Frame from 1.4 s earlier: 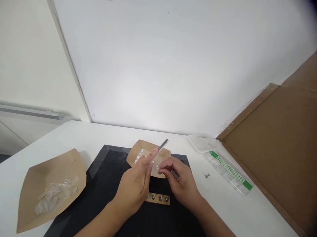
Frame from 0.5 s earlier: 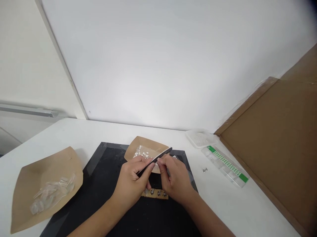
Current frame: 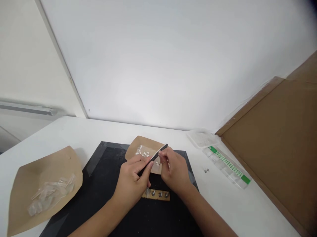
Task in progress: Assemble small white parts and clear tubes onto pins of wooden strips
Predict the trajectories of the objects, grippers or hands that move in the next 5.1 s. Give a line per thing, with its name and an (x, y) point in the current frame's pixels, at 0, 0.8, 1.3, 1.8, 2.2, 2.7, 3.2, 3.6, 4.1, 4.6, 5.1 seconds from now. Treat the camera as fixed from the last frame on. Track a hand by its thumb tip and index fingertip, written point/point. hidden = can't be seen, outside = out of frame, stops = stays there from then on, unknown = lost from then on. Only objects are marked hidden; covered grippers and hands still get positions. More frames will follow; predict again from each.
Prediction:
black nail file: (153, 159) (152, 159) (152, 159) (152, 159) (150, 159) (155, 159) (155, 159) (147, 152) (112, 146) (113, 157) (113, 157)
clear plastic nail tip: (159, 154) (158, 152) (160, 153) (158, 154) (154, 158) (164, 154) (164, 155) (163, 156) (157, 165) (158, 179) (160, 177)
left hand: (152, 162)/(157, 166) (150, 163)/(156, 162) (152, 164)/(158, 163) (152, 164)/(158, 162) (151, 163)/(157, 161) (153, 165)/(158, 156) (154, 165)/(158, 155) (144, 156)/(147, 148) (112, 147)/(114, 143) (147, 160)/(146, 161) (161, 180)/(161, 173)
right hand: (161, 156)/(160, 163) (160, 156)/(159, 161) (161, 155)/(161, 160) (160, 157)/(160, 162) (159, 156)/(159, 161) (166, 155)/(166, 157) (168, 155)/(166, 155) (165, 157)/(166, 154) (159, 166)/(157, 158) (152, 191)/(157, 176) (154, 183)/(161, 175)

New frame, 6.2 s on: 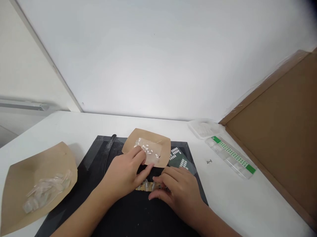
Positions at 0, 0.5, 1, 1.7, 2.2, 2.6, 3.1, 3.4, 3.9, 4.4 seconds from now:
left hand: (149, 163)/(143, 165) (152, 166)/(143, 170) (153, 167)/(142, 172) (151, 165)/(143, 170) (148, 172)/(141, 171) (146, 170)/(141, 170) (144, 172)/(141, 171) (141, 170)/(139, 170) (142, 168)/(138, 169) (137, 161)/(145, 161)
right hand: (149, 190)/(157, 182) (147, 195)/(156, 180) (146, 195)/(158, 182) (150, 192)/(153, 182) (154, 184)/(159, 192) (153, 185)/(159, 193) (153, 185)/(159, 193) (154, 187)/(157, 192) (156, 189)/(154, 186) (154, 196)/(154, 189)

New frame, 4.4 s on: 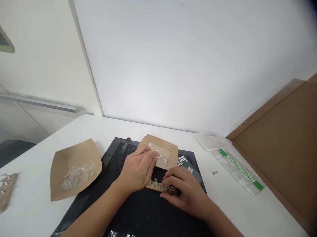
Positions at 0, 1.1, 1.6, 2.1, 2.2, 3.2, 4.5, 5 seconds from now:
clear plastic nail tip: hidden hidden (79, 168) (135, 170) (144, 171) (169, 176) (166, 175) (169, 178)
right hand: (163, 193)/(164, 186) (177, 185)/(170, 186) (171, 188)/(168, 191) (170, 189)/(166, 192) (169, 188)/(166, 191) (174, 180)/(173, 175) (174, 177)/(173, 173) (175, 174)/(165, 174)

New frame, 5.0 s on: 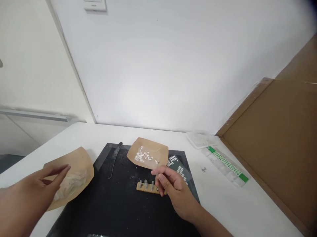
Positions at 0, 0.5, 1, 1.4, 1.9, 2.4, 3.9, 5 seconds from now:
black nail file: (115, 159) (115, 159) (115, 159) (115, 159) (114, 158) (115, 156) (151, 147) (149, 147)
clear plastic nail tip: (157, 177) (160, 180) (163, 183) (163, 183) (176, 177) (169, 169) (156, 140) (153, 147)
right hand: (159, 173)/(152, 174) (160, 171)/(160, 174) (182, 156)/(174, 156) (166, 183)/(161, 181) (171, 175)/(169, 179) (172, 169)/(168, 167) (158, 139)/(159, 142) (157, 143)/(159, 149)

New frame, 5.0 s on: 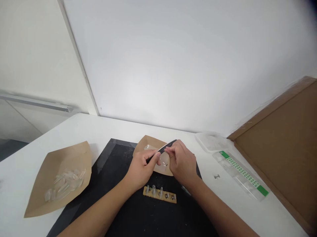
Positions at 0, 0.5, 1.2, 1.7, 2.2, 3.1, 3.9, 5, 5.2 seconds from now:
black nail file: (161, 150) (158, 150) (159, 152) (159, 151) (159, 152) (161, 149) (168, 158) (168, 161) (168, 162)
clear plastic nail tip: (165, 149) (160, 153) (164, 149) (164, 145) (164, 145) (165, 148) (178, 157) (175, 156) (172, 160)
left hand: (160, 152)/(158, 165) (157, 153)/(155, 166) (158, 155)/(156, 168) (158, 154)/(156, 168) (159, 155)/(157, 169) (159, 155)/(158, 166) (163, 161)/(166, 154) (166, 165)/(171, 163) (165, 166)/(170, 164)
right hand: (169, 146)/(170, 152) (164, 150)/(165, 158) (167, 147)/(168, 155) (165, 147)/(167, 155) (166, 146)/(168, 153) (166, 147)/(169, 153) (179, 158)/(180, 157) (177, 158)/(178, 163) (174, 161)/(175, 164)

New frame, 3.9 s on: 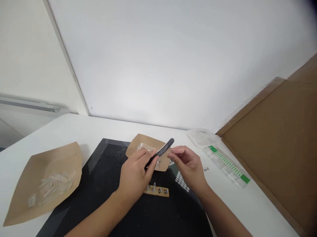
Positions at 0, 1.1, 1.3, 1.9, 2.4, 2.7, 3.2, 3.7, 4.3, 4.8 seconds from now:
black nail file: (159, 153) (159, 156) (159, 158) (156, 156) (157, 155) (156, 156) (155, 156) (114, 139) (112, 147) (111, 155)
clear plastic nail tip: (169, 152) (167, 152) (164, 156) (162, 152) (163, 150) (160, 155) (159, 155) (162, 160) (160, 170) (164, 170)
left hand: (156, 157)/(158, 150) (158, 160)/(163, 158) (157, 161)/(162, 159) (155, 159)/(159, 156) (155, 159)/(159, 156) (154, 159)/(159, 156) (154, 158)/(157, 156) (113, 140)/(109, 132) (141, 149)/(141, 151) (164, 170)/(163, 170)
right hand: (170, 153)/(172, 152) (169, 153)/(170, 158) (166, 157)/(167, 159) (164, 153)/(165, 157) (164, 152)/(167, 157) (164, 152)/(167, 157) (162, 153)/(164, 157) (163, 160)/(164, 160) (161, 172)/(167, 179) (166, 174)/(170, 185)

